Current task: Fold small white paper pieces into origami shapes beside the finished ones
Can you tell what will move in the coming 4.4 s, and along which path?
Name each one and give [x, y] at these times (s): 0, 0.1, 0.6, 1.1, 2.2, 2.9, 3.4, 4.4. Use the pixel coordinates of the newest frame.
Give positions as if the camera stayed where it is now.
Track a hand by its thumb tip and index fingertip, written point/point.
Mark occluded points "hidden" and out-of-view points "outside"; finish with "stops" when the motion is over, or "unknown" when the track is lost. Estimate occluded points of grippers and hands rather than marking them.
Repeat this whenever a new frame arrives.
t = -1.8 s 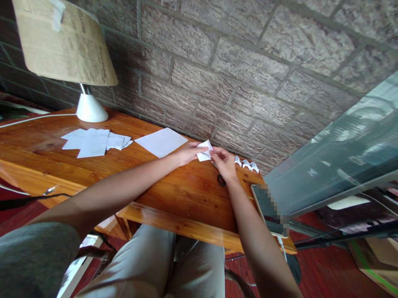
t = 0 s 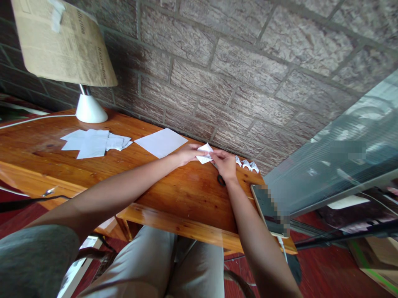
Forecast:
left hand: [209, 153]/[209, 151] [209, 153]/[209, 150] [209, 152]/[208, 150] [207, 147]/[204, 142] [209, 148]/[208, 146] [210, 146]/[209, 145] [204, 135]/[210, 147] [210, 155]/[210, 154]

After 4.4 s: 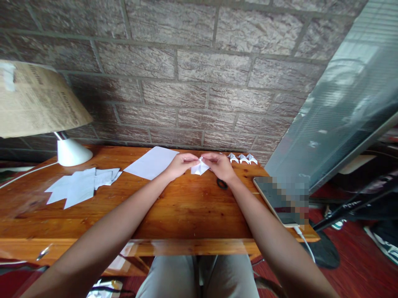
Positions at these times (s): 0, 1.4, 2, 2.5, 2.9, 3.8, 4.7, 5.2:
small folded white origami paper: [200, 167] [198, 168] [198, 168] [198, 168] [197, 165] [197, 159] [197, 162] [197, 163]
left hand: [201, 162]/[201, 161] [201, 159]/[200, 162] [200, 159]/[201, 163] [201, 160]/[202, 161] [200, 157]/[198, 160] [196, 154]/[196, 157] [199, 158]/[199, 159] [198, 158]/[200, 159]
right hand: [202, 159]/[200, 157] [199, 163]/[200, 158] [200, 163]/[200, 159] [199, 162]/[201, 155] [199, 160]/[201, 159] [190, 167]/[197, 167] [194, 165]/[195, 166] [196, 165]/[196, 167]

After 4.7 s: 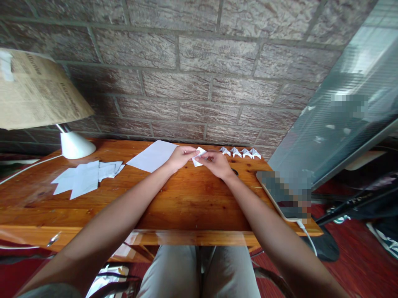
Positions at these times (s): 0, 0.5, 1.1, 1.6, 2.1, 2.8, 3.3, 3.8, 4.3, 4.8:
right hand: [197, 159]/[197, 160] [198, 159]/[199, 161] [196, 159]/[200, 157] [197, 158]/[202, 150] [197, 161]/[198, 158] [197, 161]/[197, 160] [197, 160]/[198, 159] [197, 159]/[198, 160] [202, 154]/[202, 159] [202, 154]/[202, 157]

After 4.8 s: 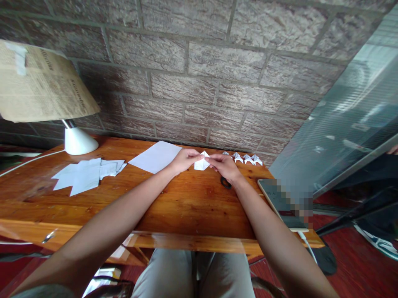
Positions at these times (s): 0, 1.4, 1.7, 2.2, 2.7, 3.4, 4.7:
small folded white origami paper: [202, 161] [203, 161] [204, 161] [205, 161] [205, 160] [204, 158] [208, 154]
left hand: [205, 156]/[203, 159] [207, 155]/[205, 153] [206, 154]/[205, 153] [207, 154]/[206, 154] [207, 155]/[207, 151] [203, 149]/[205, 152] [205, 151]/[206, 155]
right hand: [206, 157]/[204, 160] [208, 157]/[206, 156] [209, 156]/[206, 154] [208, 154]/[206, 155] [210, 151]/[208, 154] [211, 151]/[209, 154] [213, 149]/[213, 152]

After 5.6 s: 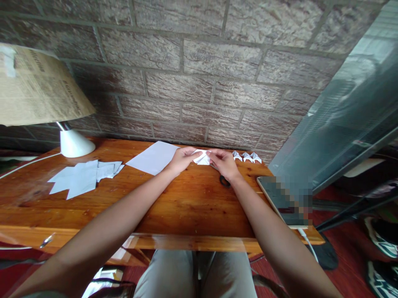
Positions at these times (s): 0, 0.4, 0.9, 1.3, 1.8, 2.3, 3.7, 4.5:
small folded white origami paper: [202, 157] [200, 157] [199, 153] [198, 150] [198, 151] [199, 153] stops
left hand: [203, 152]/[203, 154] [204, 156]/[202, 156] [205, 154]/[202, 149] [201, 152]/[198, 147] [202, 153]/[201, 150] [204, 155]/[204, 153] stops
right hand: [207, 152]/[205, 154] [206, 152]/[205, 153] [206, 151]/[206, 153] [202, 157]/[202, 158] [199, 161]/[198, 162] [206, 153]/[205, 154] [207, 153]/[206, 153] [205, 154]/[205, 158]

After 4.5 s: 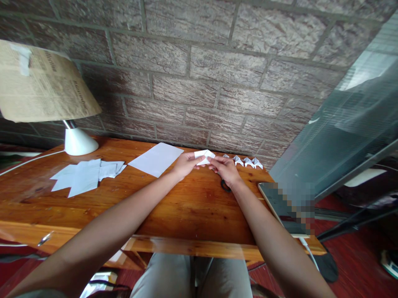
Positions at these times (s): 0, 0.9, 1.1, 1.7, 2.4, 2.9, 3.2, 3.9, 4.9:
left hand: [207, 157]/[207, 157] [208, 157]/[208, 156] [207, 157]/[207, 156] [204, 157]/[202, 149] [202, 151]/[202, 151] [203, 151]/[204, 153] [200, 149]/[199, 150] [206, 160]/[204, 151] [204, 155]/[202, 154]
right hand: [208, 158]/[207, 162] [209, 156]/[207, 158] [210, 155]/[209, 158] [209, 156]/[206, 158] [204, 160]/[203, 160] [207, 158]/[205, 159] [209, 155]/[213, 153] [212, 154]/[212, 154] [207, 158]/[208, 157]

